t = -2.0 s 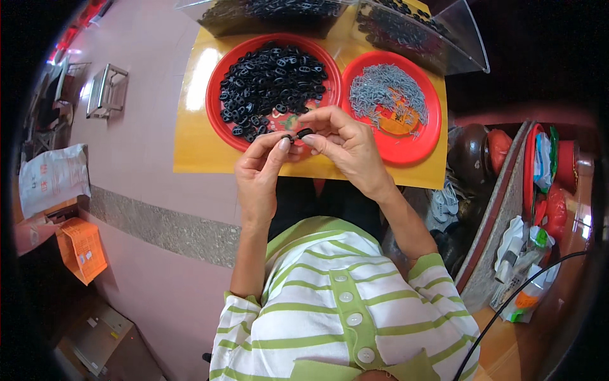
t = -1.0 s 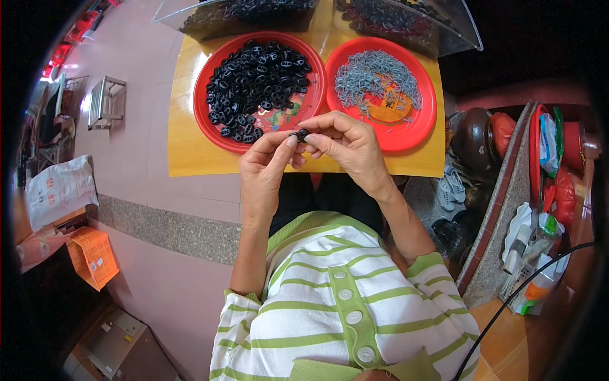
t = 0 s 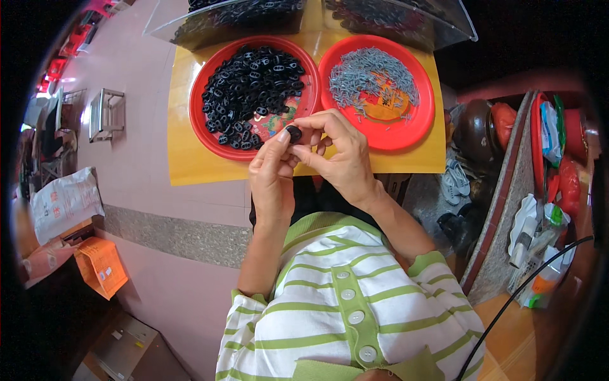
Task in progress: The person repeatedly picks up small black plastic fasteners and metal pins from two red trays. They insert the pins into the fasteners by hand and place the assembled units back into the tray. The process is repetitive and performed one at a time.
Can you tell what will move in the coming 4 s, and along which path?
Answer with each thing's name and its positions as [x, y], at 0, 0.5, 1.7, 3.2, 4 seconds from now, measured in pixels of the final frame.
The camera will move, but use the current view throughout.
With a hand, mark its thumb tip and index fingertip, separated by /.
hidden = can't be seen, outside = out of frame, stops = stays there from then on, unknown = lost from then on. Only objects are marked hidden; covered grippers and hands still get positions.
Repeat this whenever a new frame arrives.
black oval plastic fastener: [290, 134] [304, 137] [302, 128] hidden hidden
black oval plastic fastener: [295, 133] [307, 137] [306, 127] hidden hidden
left hand: [280, 137]/[292, 129] [298, 140]/[301, 122] [286, 132]/[293, 116] [225, 139]/[216, 119] [348, 127]/[354, 112]
right hand: [301, 146]/[302, 125] [311, 148]/[313, 136] [313, 133]/[314, 118] [364, 121]/[368, 118] [365, 122]/[360, 125]

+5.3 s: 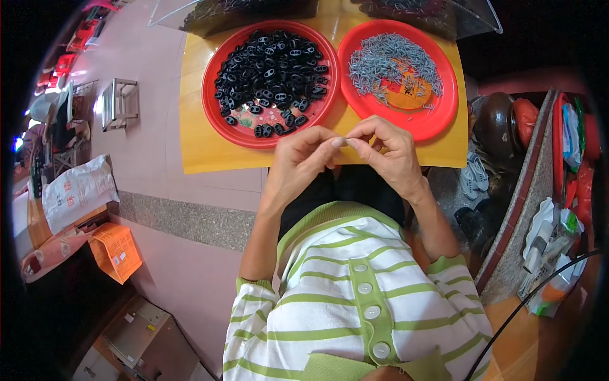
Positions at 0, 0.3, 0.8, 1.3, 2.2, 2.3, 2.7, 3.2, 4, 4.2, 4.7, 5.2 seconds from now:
small metal pin: [344, 140] [342, 145] [345, 148] [347, 150] [332, 135] [330, 133] [320, 138] [319, 138] [312, 143] hidden hidden hidden
black oval plastic fastener: hidden hidden hidden hidden [304, 139] [305, 138] [313, 142] [312, 140] [308, 144] [296, 145] [291, 152] [284, 150]
left hand: [334, 138]/[335, 141] [285, 122]/[281, 116] [282, 117]/[280, 108] [285, 112]/[282, 106] [303, 142]/[309, 130] [303, 143]/[311, 130] [306, 146]/[314, 137] [305, 144]/[313, 138] [305, 146]/[312, 143] [291, 147]/[299, 143] [286, 156]/[294, 150] [278, 154]/[284, 149]
right hand: [355, 142]/[356, 136] [348, 148]/[351, 144] [351, 154]/[354, 151] [353, 156]/[356, 153] [344, 141]/[343, 135] [342, 137]/[341, 131] [332, 137]/[330, 132] [329, 137]/[327, 133] [321, 145]/[317, 139] [313, 127]/[307, 121] [290, 111]/[288, 102] [289, 111]/[287, 101]

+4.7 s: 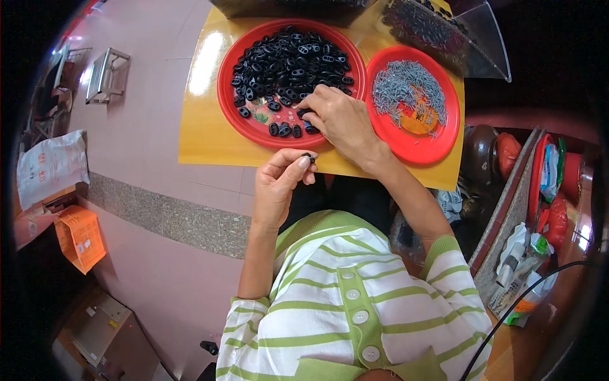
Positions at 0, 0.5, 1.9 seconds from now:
black oval plastic fastener: [308, 157] [301, 154] [328, 153]
black oval plastic fastener: [304, 112] [313, 107] [352, 138]
left hand: [303, 160]/[310, 155] [295, 157]/[301, 153] [323, 156]/[330, 149]
right hand: [309, 115]/[308, 106] [315, 115]/[313, 104] [359, 145]/[355, 130]

